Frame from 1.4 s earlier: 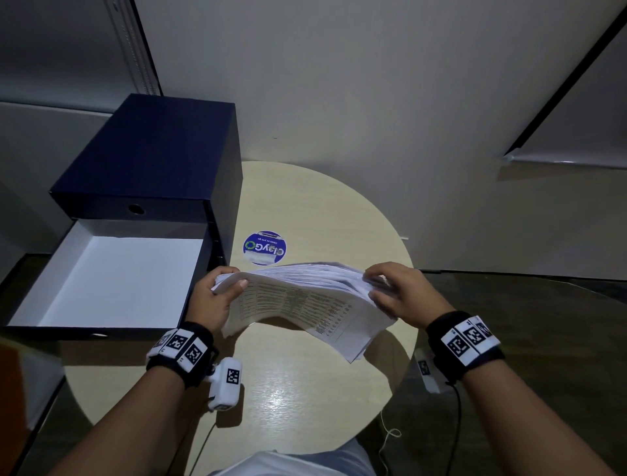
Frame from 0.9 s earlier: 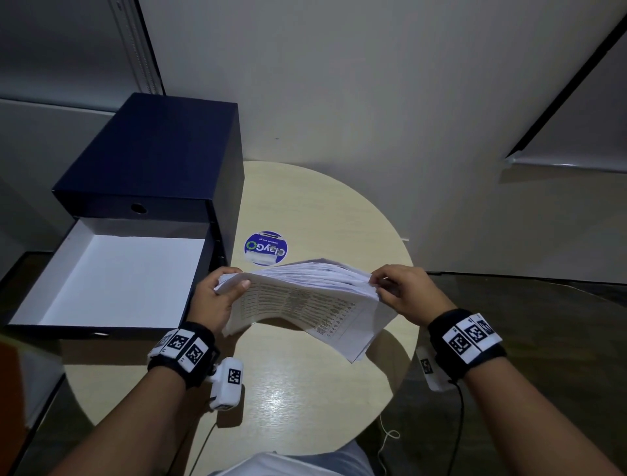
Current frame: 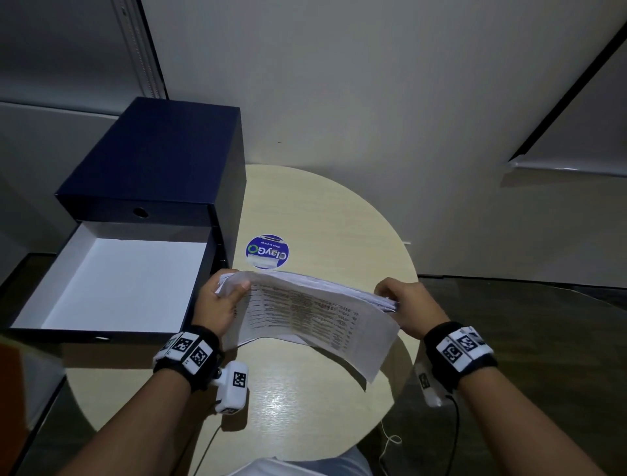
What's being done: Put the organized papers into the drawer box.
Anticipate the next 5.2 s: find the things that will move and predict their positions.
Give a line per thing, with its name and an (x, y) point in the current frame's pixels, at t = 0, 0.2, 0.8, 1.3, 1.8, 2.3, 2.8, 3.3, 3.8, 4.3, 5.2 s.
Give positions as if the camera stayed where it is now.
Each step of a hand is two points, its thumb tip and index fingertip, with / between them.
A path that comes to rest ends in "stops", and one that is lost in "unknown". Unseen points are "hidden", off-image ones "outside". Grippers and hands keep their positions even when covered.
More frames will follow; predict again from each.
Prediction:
stack of printed papers: (309, 314) (304, 308) (316, 301) (308, 292) (306, 297) (310, 303) (311, 303) (312, 301) (318, 298) (317, 285) (298, 285)
left hand: (246, 283)/(244, 277) (243, 280)/(241, 274) (268, 256)/(266, 250) (255, 299)/(241, 278) (245, 300)/(237, 288) (254, 291)/(242, 275) (237, 265)/(241, 271) (241, 266)/(243, 274) (274, 276)/(291, 260) (255, 249)/(253, 231) (250, 246)/(248, 241)
right hand: (379, 313)/(379, 299) (404, 331)/(391, 294) (364, 308)/(389, 284) (366, 316)/(369, 298) (371, 310)/(375, 296) (374, 314)/(386, 295) (387, 283)/(394, 293) (390, 284)/(388, 288) (315, 282)/(317, 241) (366, 249)/(368, 223) (346, 253)/(356, 246)

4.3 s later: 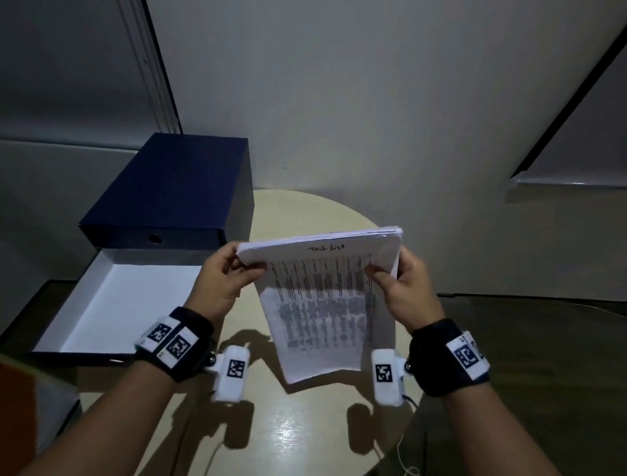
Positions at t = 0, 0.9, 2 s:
stack of printed papers: (321, 304) (303, 304) (302, 309)
left hand: (262, 271)/(259, 254) (257, 268)/(255, 263) (260, 291)/(255, 269)
right hand: (368, 268)/(368, 243) (348, 272)/(357, 266) (346, 290)/(353, 278)

